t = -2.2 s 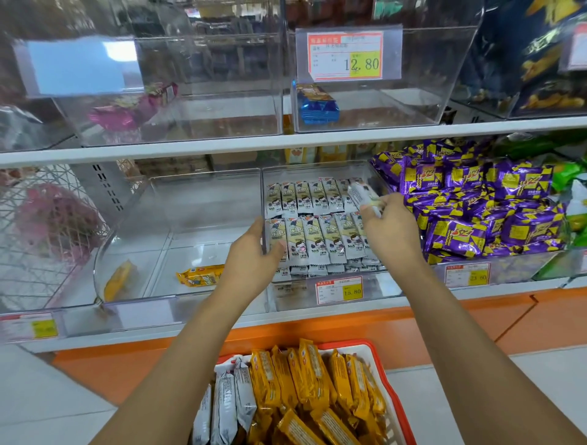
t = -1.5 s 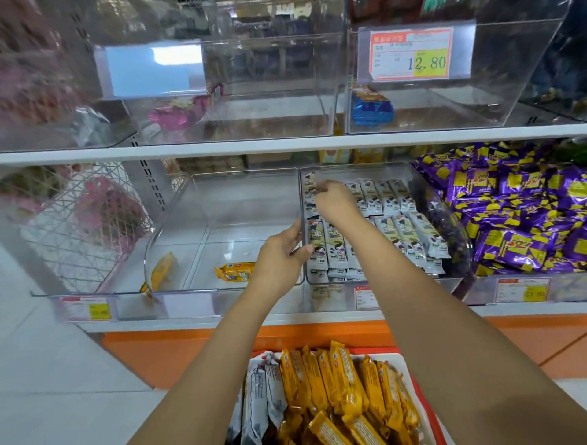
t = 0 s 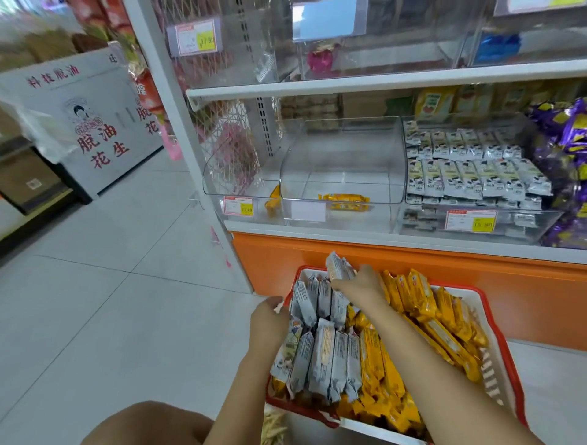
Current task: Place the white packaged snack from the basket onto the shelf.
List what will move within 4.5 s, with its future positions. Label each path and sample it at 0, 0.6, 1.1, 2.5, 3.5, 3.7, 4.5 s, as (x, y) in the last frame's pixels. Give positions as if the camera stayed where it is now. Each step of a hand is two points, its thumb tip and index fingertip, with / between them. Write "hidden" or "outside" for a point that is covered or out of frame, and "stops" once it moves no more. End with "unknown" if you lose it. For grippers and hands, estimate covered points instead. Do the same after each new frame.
white snack packet: (287, 349) (369, 249) (416, 219) (427, 130) stops
white snack packet: (340, 269) (393, 234) (443, 211) (440, 129) (442, 134) stops
white snack packet: hidden hidden hidden hidden (288, 346) (288, 345) (363, 269)
white snack packet: (322, 356) (322, 356) hidden hidden (323, 347) (317, 351) (383, 260)
left hand: (283, 308)/(281, 305) (371, 237)/(383, 239) (420, 213)/(432, 208) (411, 165)/(411, 153) (292, 328)/(288, 336) (290, 337)/(290, 333) (369, 269)/(374, 266)
right hand: (329, 283)/(358, 267) (404, 238)/(398, 212) (432, 226)/(441, 205) (430, 130)/(436, 128) (311, 349)/(344, 348) (305, 354)/(336, 323) (376, 249)/(370, 246)

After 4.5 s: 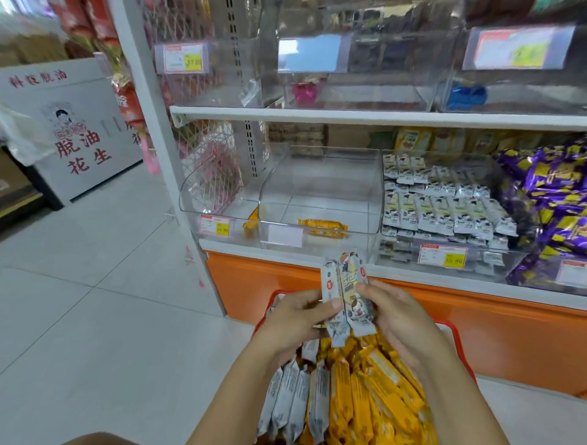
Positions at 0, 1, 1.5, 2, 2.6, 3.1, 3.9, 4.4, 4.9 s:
white snack packet: (334, 301) (408, 271) (395, 276) (416, 253) (445, 169) (431, 168) stops
white snack packet: (355, 292) (441, 265) (443, 267) (451, 247) (460, 168) (444, 164) (449, 171) stops
white snack packet: hidden hidden hidden hidden hidden hidden (276, 330) (276, 325) (306, 311)
left hand: (341, 301)/(346, 298) (414, 272)/(411, 272) (401, 246)/(415, 262) (420, 234)/(419, 239) (405, 175)/(409, 172) (408, 177)/(409, 180) (250, 343)/(244, 354) (260, 374)/(245, 371) (274, 367)/(251, 369)
right hand: (347, 281)/(344, 276) (431, 265)/(435, 266) (437, 266)/(439, 268) (433, 249)/(437, 235) (448, 173)/(462, 165) (435, 167)/(438, 163) (287, 333)/(303, 301) (270, 331)/(283, 332) (302, 331)/(325, 321)

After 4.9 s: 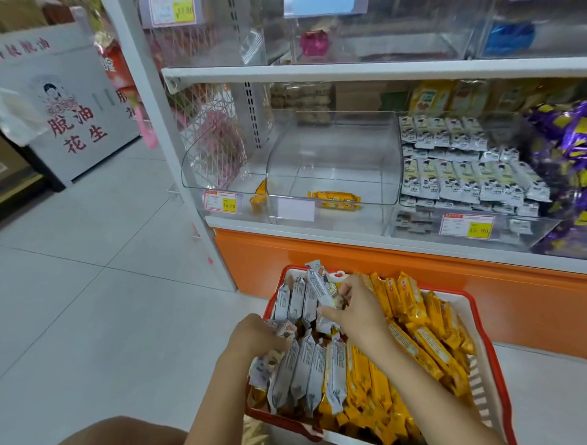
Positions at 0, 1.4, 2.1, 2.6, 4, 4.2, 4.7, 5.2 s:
white snack packet: (271, 353) (515, 125) (492, 123) (494, 132) stops
white snack packet: (322, 287) (534, 121) (512, 122) (513, 132) stops
white snack packet: hidden hidden hidden hidden (285, 358) (290, 332) (304, 285) (360, 255)
white snack packet: hidden hidden hidden (343, 363) (335, 363) (327, 346) (362, 267) (378, 244)
left hand: (290, 342)/(268, 344) (412, 158)/(410, 162) (408, 163)/(406, 145) (307, 282)/(290, 293) (299, 388)/(279, 378) (301, 346)/(284, 352) (316, 277)/(320, 277) (369, 247)/(369, 242)
right hand: (318, 306)/(341, 296) (522, 133)/(536, 113) (483, 124)/(485, 129) (358, 261)/(363, 243) (338, 383)/(317, 326) (326, 358)/(315, 322) (359, 265)/(362, 254) (393, 254)/(387, 252)

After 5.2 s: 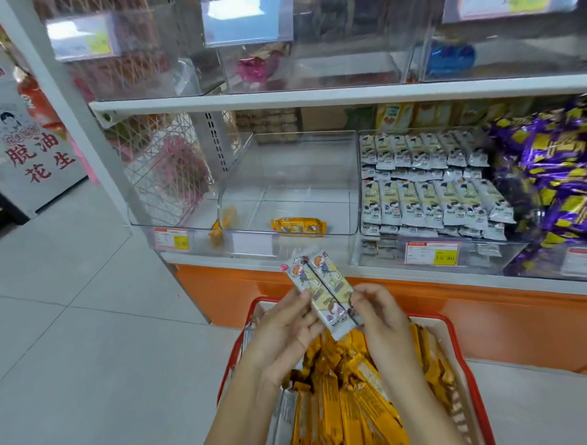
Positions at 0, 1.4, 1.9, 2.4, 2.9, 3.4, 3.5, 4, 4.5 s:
white snack packet: (317, 296) (372, 186) stops
white snack packet: (336, 284) (390, 181) (393, 188) stops
white snack packet: hidden hidden (222, 421) (229, 405) (285, 338) (350, 290) (366, 291) (399, 264) (444, 180)
white snack packet: hidden hidden (279, 439) (255, 420) (309, 357) (381, 312) (400, 303) (430, 260) (461, 180)
left hand: (321, 293)/(327, 280) (350, 221)/(354, 207) (232, 379)/(219, 373) (225, 418)/(225, 422) (298, 354)/(303, 335) (348, 284)/(373, 285) (356, 280)/(385, 281) (391, 265)/(411, 261) (380, 198)/(375, 163)
right hand: (353, 294)/(346, 292) (375, 189)/(380, 174) (260, 372)/(291, 377) (244, 426)/(280, 382) (294, 320)/(305, 301) (389, 298)/(381, 283) (406, 293)/(400, 282) (401, 279)/(417, 258) (442, 194)/(455, 167)

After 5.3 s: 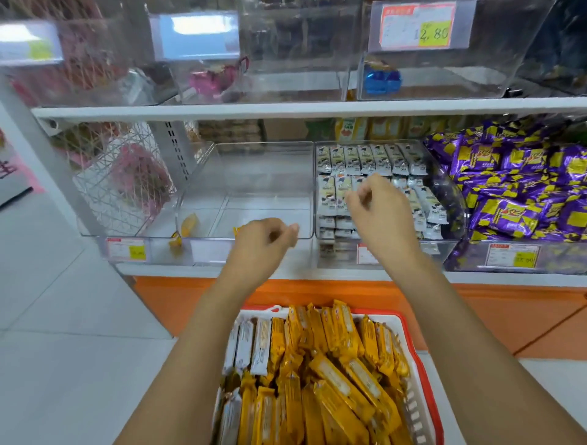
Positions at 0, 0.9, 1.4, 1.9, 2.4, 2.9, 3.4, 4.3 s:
white snack packet: hidden (195, 401) (191, 404) (187, 401) (280, 304) (365, 295) (414, 264) (395, 188)
white snack packet: (261, 345) (241, 333) (240, 332) (245, 324) (298, 291) (396, 272) (440, 258) (413, 184)
left hand: (297, 222)/(294, 241) (187, 392)/(185, 406) (192, 387)/(181, 407) (191, 383)/(185, 395) (269, 302)/(284, 303) (362, 287)/(375, 273) (422, 252)/(421, 256) (362, 218)/(348, 182)
right hand: (351, 189)/(357, 204) (243, 367)/(242, 317) (253, 352)/(243, 316) (263, 330)/(249, 319) (302, 307)/(293, 280) (412, 277)/(400, 286) (411, 290)/(441, 233) (394, 188)/(398, 176)

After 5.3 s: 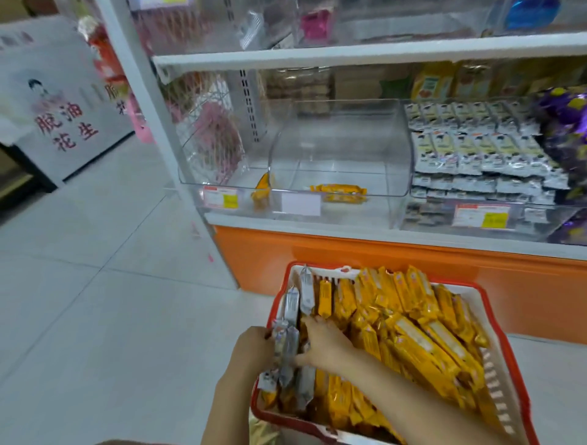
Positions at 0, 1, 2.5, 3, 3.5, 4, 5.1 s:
white snack packet: (288, 356) (296, 378) (460, 207) (523, 131) (499, 125) (470, 114) (430, 92)
white snack packet: (306, 378) (311, 398) (497, 204) outside (558, 150) (562, 148) (562, 148)
left hand: (267, 340)/(264, 353) (269, 362)/(258, 333) (484, 207)/(477, 207) (555, 135)/(546, 137) (512, 117)/(485, 134) (467, 105)/(450, 117) (358, 162)/(366, 179)
right hand: (292, 360)/(305, 314) (297, 387)/(300, 354) (490, 171)/(472, 171) outside (556, 158)/(554, 158) (464, 124)/(469, 122) (410, 125)/(429, 134)

